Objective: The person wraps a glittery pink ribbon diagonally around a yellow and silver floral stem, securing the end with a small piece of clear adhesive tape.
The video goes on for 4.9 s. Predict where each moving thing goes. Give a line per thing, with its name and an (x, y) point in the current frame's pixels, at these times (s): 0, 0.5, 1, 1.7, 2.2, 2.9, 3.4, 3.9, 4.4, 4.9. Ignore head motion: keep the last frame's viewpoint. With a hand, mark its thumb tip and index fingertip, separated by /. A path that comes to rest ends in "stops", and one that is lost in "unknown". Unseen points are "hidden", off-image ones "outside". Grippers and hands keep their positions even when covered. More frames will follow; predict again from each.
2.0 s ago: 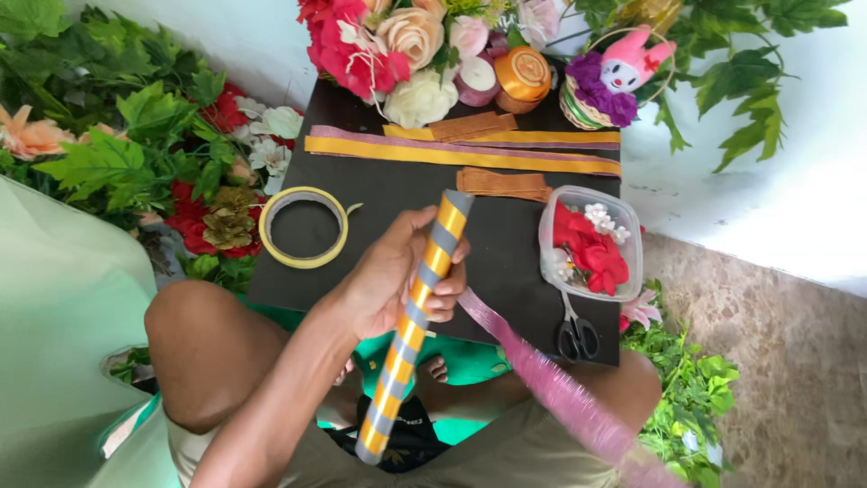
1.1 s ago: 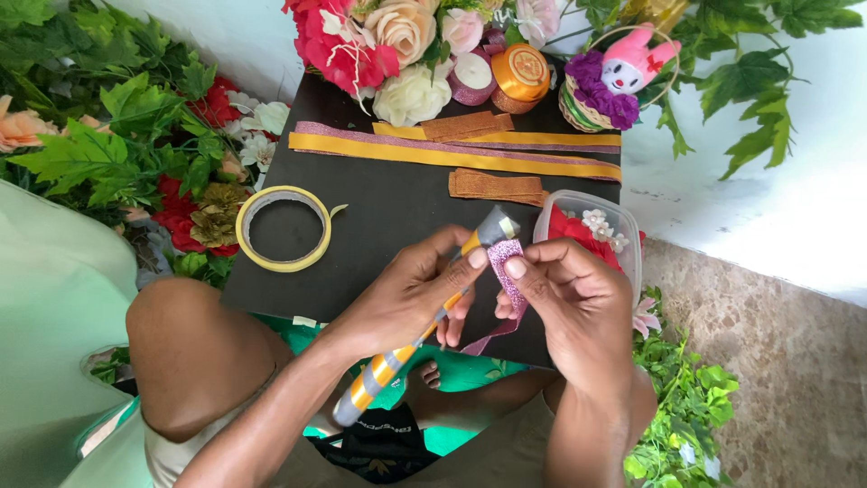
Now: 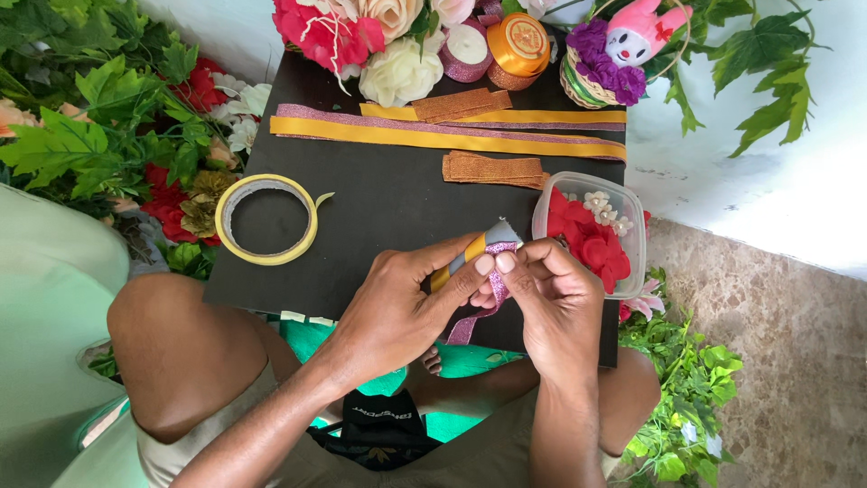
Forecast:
yellow and silver striped tube: (447, 272) (446, 273) (446, 272) (420, 273) (407, 298) (394, 302) (395, 313) stops
glittery pink ribbon: (496, 285) (493, 287) (492, 285) (484, 286) (458, 311) (462, 309) (488, 305) (492, 303) (497, 304) (496, 298)
small piece of tape: hidden hidden hidden hidden hidden (444, 369) (474, 328) (505, 288) stops
left hand: (485, 265)/(499, 241) (485, 261)/(503, 249) (483, 260)/(497, 240) (474, 263)/(488, 248) (480, 279)/(493, 262) (473, 289)/(488, 280) (481, 299)/(504, 294) (484, 300)/(506, 298) (485, 301)/(498, 291) (483, 294)/(496, 277)
right hand: (487, 257)/(491, 274) (486, 258)/(489, 273) (490, 255)/(491, 269) (467, 346)/(465, 349) (418, 343)/(414, 343) (453, 376)/(461, 381) (507, 298)/(508, 296) (503, 302)/(512, 296) (505, 307)/(506, 251) (504, 268)/(488, 274)

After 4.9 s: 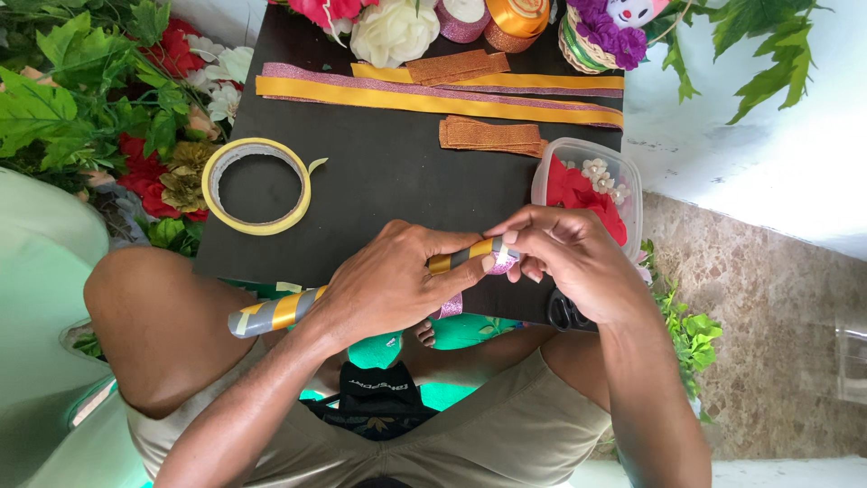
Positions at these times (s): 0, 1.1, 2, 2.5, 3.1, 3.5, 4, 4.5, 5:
yellow and silver striped tube: (393, 277) (394, 280) (390, 281) (393, 284) (393, 284) (437, 277) (407, 297) (406, 296) (418, 306)
glittery pink ribbon: (499, 264) (451, 307) (499, 272) (452, 308) (504, 265) (498, 257) (489, 237) (479, 231) (485, 226)
small piece of tape: (505, 252) (506, 251) (502, 248) (505, 253) (503, 243) (502, 219) (494, 196) (487, 189) (496, 197)
left hand: (488, 259)/(498, 244) (496, 274)/(498, 253) (490, 273)/(498, 256) (494, 276)/(497, 254) (493, 269)/(493, 260) (483, 232)/(484, 257) (470, 205)/(470, 255) (463, 183)/(461, 259) (473, 187)/(470, 268)
right hand: (506, 235)/(489, 242) (510, 269)/(501, 245) (503, 264)/(491, 240) (508, 272)/(499, 245) (502, 258)/(488, 232) (488, 265)/(489, 252) (481, 235)/(482, 249) (471, 224)/(477, 247) (481, 228)/(477, 248)

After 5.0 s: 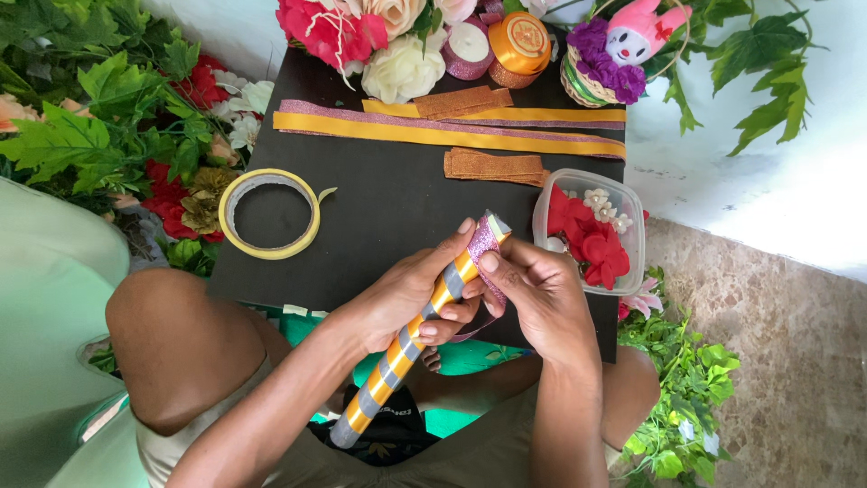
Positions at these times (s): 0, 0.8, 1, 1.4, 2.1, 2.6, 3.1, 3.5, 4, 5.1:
yellow and silver striped tube: (419, 332) (439, 311) (439, 313) (435, 311) (436, 323) (435, 327) (445, 312) (445, 309) (439, 313) (436, 326)
glittery pink ribbon: (485, 255) (499, 243) (496, 238) (494, 253) (491, 254) (488, 252) (494, 247) (496, 253) (488, 254) (483, 254)
left hand: (473, 218)/(470, 295) (485, 232)/(479, 301) (484, 235)/(477, 303) (470, 218)/(472, 293) (466, 218)/(471, 293) (468, 222)/(469, 300) (485, 232)/(477, 310) (487, 231)/(473, 305) (473, 221)/(469, 300) (468, 220)/(466, 304)

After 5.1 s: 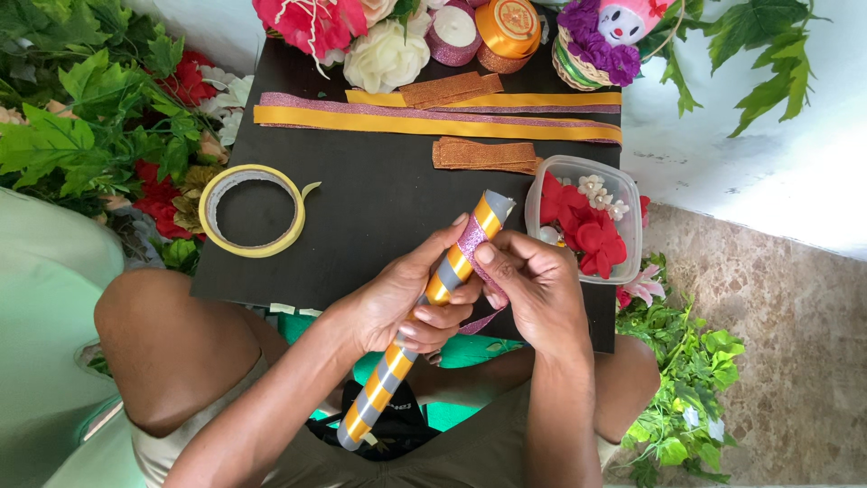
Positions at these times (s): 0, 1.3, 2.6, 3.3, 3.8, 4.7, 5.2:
yellow and silver striped tube: (425, 320) (429, 284) (413, 245) (434, 276) (438, 290) (426, 287) (431, 294)
glittery pink ribbon: (473, 244) (473, 224) (436, 202) (471, 224) (490, 247) (469, 229) (471, 233)
left hand: (456, 210)/(456, 296) (454, 194)/(456, 272) (406, 156)/(421, 235) (456, 199)/(444, 278) (476, 222)/(461, 302) (442, 193)/(446, 278) (452, 194)/(451, 281)
right hand: (479, 251)/(474, 268) (475, 235)/(476, 252) (392, 398)/(373, 382) (475, 333)/(475, 306) (485, 262)/(492, 272) (474, 237)/(480, 256) (476, 241)/(484, 257)

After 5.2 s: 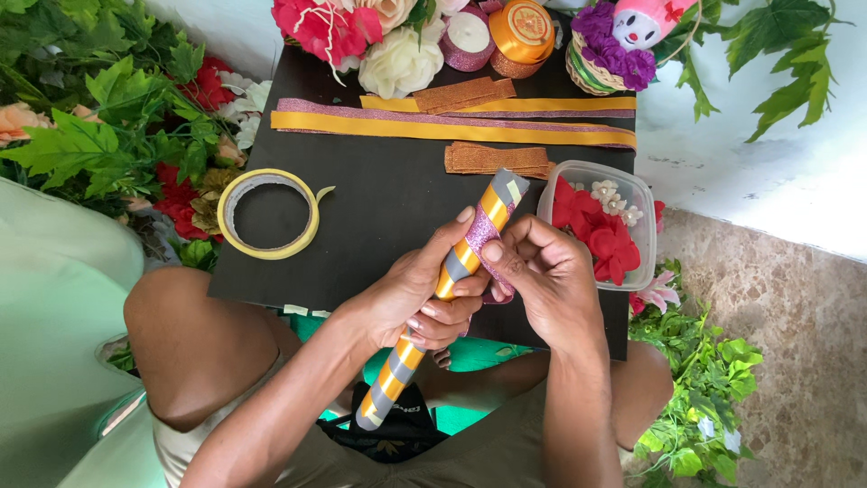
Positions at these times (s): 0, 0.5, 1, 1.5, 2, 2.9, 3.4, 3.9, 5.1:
yellow and silver striped tube: (442, 300) (453, 299) (450, 290) (450, 289) (451, 295) (458, 290) (451, 286) (451, 289) (463, 285)
left hand: (463, 200)/(462, 287) (483, 209)/(488, 300) (484, 217)/(476, 295) (477, 210)/(470, 290) (471, 209)/(473, 292) (486, 222)/(485, 300) (481, 219)/(472, 293) (476, 212)/(472, 293) (486, 221)/(483, 301)

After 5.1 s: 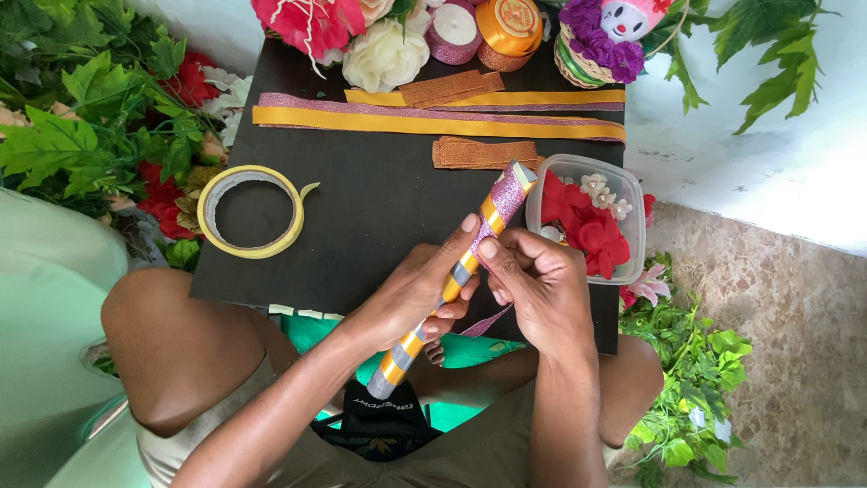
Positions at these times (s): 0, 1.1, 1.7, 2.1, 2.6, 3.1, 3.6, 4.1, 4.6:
small piece of tape: (520, 176) (508, 166) (511, 172) (522, 172) (506, 158) hidden hidden hidden hidden
left hand: (473, 216)/(472, 297) (461, 203)/(461, 290) (463, 209)/(455, 295) (473, 207)/(476, 301) (470, 211)/(462, 287) (466, 208)/(461, 290) (465, 208)/(454, 292) (475, 220)/(472, 301) (473, 218)/(462, 292)

